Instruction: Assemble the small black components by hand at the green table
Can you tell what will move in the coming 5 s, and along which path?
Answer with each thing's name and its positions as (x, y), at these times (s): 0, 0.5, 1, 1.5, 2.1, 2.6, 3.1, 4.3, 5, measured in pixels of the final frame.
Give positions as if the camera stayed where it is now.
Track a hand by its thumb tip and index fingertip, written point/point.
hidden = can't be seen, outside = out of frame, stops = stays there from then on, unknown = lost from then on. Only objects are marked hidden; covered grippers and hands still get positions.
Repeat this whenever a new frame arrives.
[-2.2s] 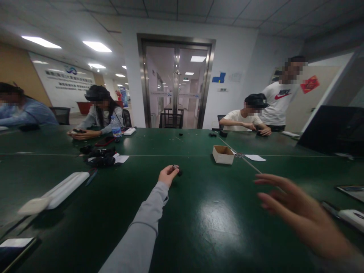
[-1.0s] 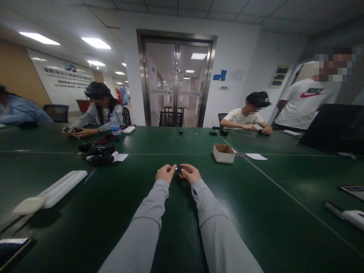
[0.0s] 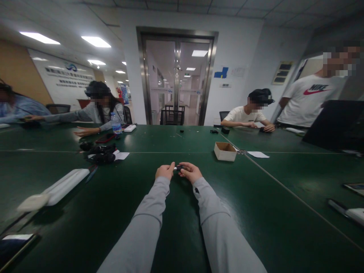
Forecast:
left hand: (174, 163)/(173, 175) (175, 163)/(174, 172) (178, 166)/(176, 161) (176, 165)/(176, 164) (176, 167)/(176, 161) (176, 165)/(176, 163) (177, 165)/(179, 164) stops

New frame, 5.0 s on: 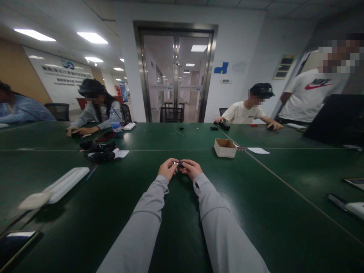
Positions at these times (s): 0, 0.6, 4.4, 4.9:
small black component with silver screw: (180, 165) (180, 166) (186, 167) (188, 169)
right hand: (181, 164)/(181, 161) (182, 164)/(182, 161) (183, 172)/(184, 168) (183, 173)/(183, 170)

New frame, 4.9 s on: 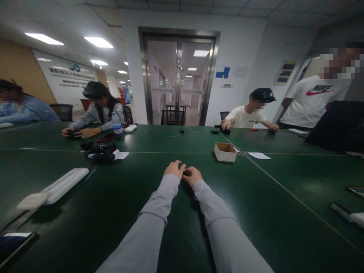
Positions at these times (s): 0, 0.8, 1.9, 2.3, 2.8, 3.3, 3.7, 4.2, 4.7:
left hand: (184, 166)/(181, 163) (178, 167)/(179, 164) (176, 164)/(175, 175) (174, 164)/(174, 177) (177, 165)/(175, 175) (178, 166)/(177, 164) (178, 168)/(179, 165) stops
right hand: (181, 176)/(182, 173) (180, 174)/(181, 169) (182, 171)/(183, 166) (183, 174)/(183, 166) (183, 171)/(183, 168) (184, 169)/(184, 167) (183, 170)/(183, 167) stops

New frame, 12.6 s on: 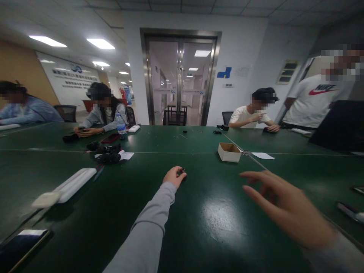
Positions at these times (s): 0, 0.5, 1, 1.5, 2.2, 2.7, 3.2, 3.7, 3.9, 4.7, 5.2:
left hand: (185, 174)/(183, 171) (182, 165)/(180, 163) (181, 165)/(180, 165) (179, 163)/(177, 167) (179, 163)/(177, 171) (176, 163)/(177, 172) (179, 163)/(177, 170) (182, 167)/(181, 164) (181, 168)/(181, 162) (183, 166)/(178, 172) (179, 163)/(177, 174)
right hand: (233, 183)/(232, 176) (183, 167)/(184, 165) (185, 169)/(186, 163) (185, 169)/(187, 163) (185, 170)/(186, 164) (184, 172)/(185, 165) (186, 168)/(186, 165) (187, 165)/(188, 166) (187, 164)/(188, 166) (186, 168)/(187, 166) (186, 170)/(186, 164)

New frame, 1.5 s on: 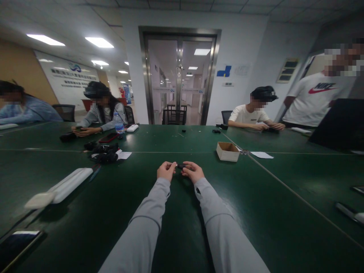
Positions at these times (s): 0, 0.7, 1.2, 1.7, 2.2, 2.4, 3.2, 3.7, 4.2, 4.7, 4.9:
left hand: (176, 163)/(174, 166) (176, 162)/(174, 171) (173, 162)/(174, 171) (176, 162)/(174, 170) (178, 167)/(178, 163) (178, 167)/(178, 162) (180, 166)/(175, 171) (176, 163)/(174, 174) (179, 165)/(177, 168) (179, 166)/(177, 164) (178, 165)/(175, 161)

